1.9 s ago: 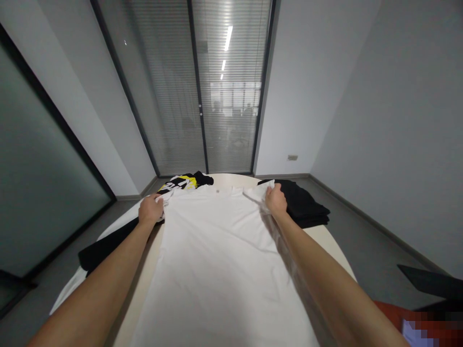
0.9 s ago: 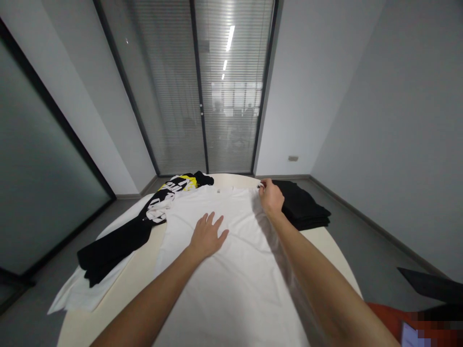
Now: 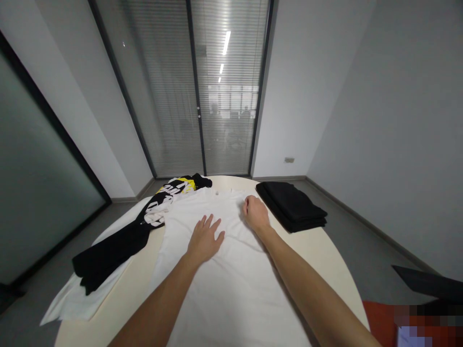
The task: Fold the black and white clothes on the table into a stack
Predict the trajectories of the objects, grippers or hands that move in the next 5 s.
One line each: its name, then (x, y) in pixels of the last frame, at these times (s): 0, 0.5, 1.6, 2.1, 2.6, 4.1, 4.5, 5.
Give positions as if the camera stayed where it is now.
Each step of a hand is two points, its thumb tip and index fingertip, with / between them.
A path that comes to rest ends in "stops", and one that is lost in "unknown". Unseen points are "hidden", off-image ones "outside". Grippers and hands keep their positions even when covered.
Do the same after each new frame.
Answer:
left hand: (222, 232)/(220, 220) (222, 232)/(220, 220) (222, 232)/(221, 219) (222, 229)/(221, 218) (228, 237)/(227, 222) outside/(300, 314) (245, 258)/(247, 240) (242, 256)/(243, 239)
right hand: (246, 204)/(246, 204) (262, 207)/(262, 203) (254, 194)/(253, 190) (257, 191)/(255, 191) (241, 199)/(246, 194) (249, 208)/(247, 206) (263, 210)/(263, 206) (261, 211)/(263, 209)

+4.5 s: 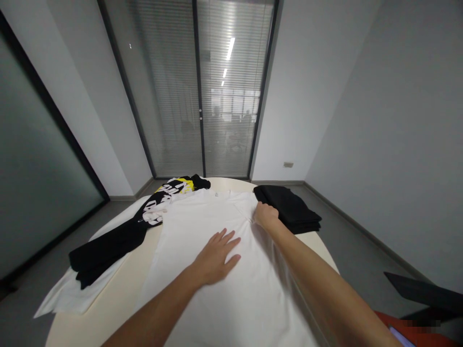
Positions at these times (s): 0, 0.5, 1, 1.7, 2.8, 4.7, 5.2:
white T-shirt: (218, 258) (217, 257) (216, 258) (212, 262) (209, 259) (203, 264) (203, 260)
left hand: (238, 257)/(241, 240) (236, 255)/(238, 239) (225, 246)/(231, 232) (237, 259)/(253, 251) (258, 318)/(263, 316) unknown
right hand: (259, 212)/(259, 208) (257, 213)/(259, 211) (242, 213)/(241, 205) (238, 226)/(230, 218) (243, 228)/(235, 229) (228, 213)/(226, 215) (230, 209)/(225, 205)

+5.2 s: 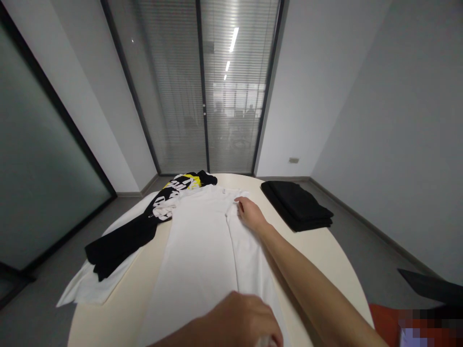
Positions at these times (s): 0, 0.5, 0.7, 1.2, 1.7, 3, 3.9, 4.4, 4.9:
white T-shirt: (216, 255) (216, 245) (215, 243) (213, 237) (213, 241) (217, 256) (217, 262) (213, 248) (214, 242)
left hand: outside (249, 288)/(250, 254) (246, 289)/(249, 254) (244, 293)/(246, 253) (248, 288)/(247, 251) (246, 270)/(248, 250) (214, 227)/(210, 217) (188, 196)/(187, 194) (190, 189)/(190, 189)
right hand: (240, 206)/(235, 201) (253, 193)/(250, 190) (250, 191)/(248, 190) (239, 178)/(236, 178) (237, 188)/(236, 187) (237, 210)/(235, 203) (244, 208)/(241, 203) (242, 197)/(238, 195) (243, 196)/(240, 194)

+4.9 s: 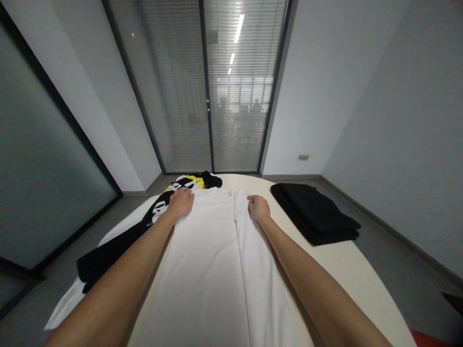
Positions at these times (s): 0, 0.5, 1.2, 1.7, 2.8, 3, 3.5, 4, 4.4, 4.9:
white T-shirt: (219, 257) (221, 251) (228, 282) (227, 291) (227, 291) (227, 291) (227, 291) (228, 294) (229, 296) (229, 287)
left hand: (192, 194)/(192, 193) (200, 194)/(195, 182) outside outside outside outside outside outside outside outside/(283, 317)
right hand: (252, 202)/(247, 199) (248, 199)/(247, 190) (258, 223)/(253, 214) (264, 237)/(259, 230) (264, 237)/(259, 231) (264, 237)/(259, 232) (264, 238)/(259, 232) (264, 237)/(259, 232) (268, 240)/(266, 238) (260, 244)/(257, 239)

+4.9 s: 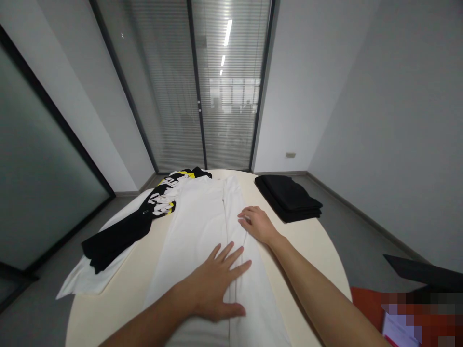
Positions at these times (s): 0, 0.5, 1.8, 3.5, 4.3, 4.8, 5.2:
white T-shirt: (213, 248) (213, 250) (232, 255) (222, 243) stops
right hand: (241, 220)/(238, 217) (231, 222)/(227, 214) (249, 212)/(245, 207) unknown

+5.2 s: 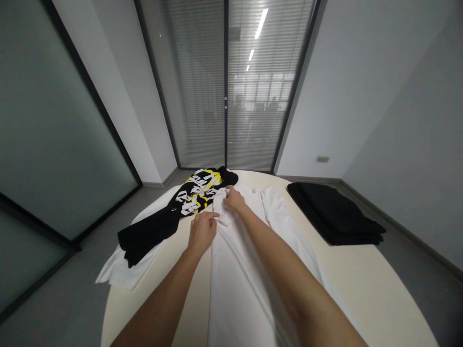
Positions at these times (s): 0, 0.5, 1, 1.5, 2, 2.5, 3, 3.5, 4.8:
white T-shirt: (255, 258) (255, 260) (256, 262) (264, 264) (277, 271) (275, 267) (275, 270) (274, 258) (274, 266)
left hand: (212, 219)/(219, 217) (214, 218)/(219, 217) (224, 219)/(218, 218) (238, 237)/(236, 226) (256, 261)/(265, 254) (261, 261)/(263, 253) (264, 271)/(265, 262) (253, 256)/(259, 247) (266, 279)/(265, 251)
right hand: (226, 198)/(226, 188) (222, 204)/(218, 199) (216, 205)/(224, 203) (233, 203)/(230, 202) unknown

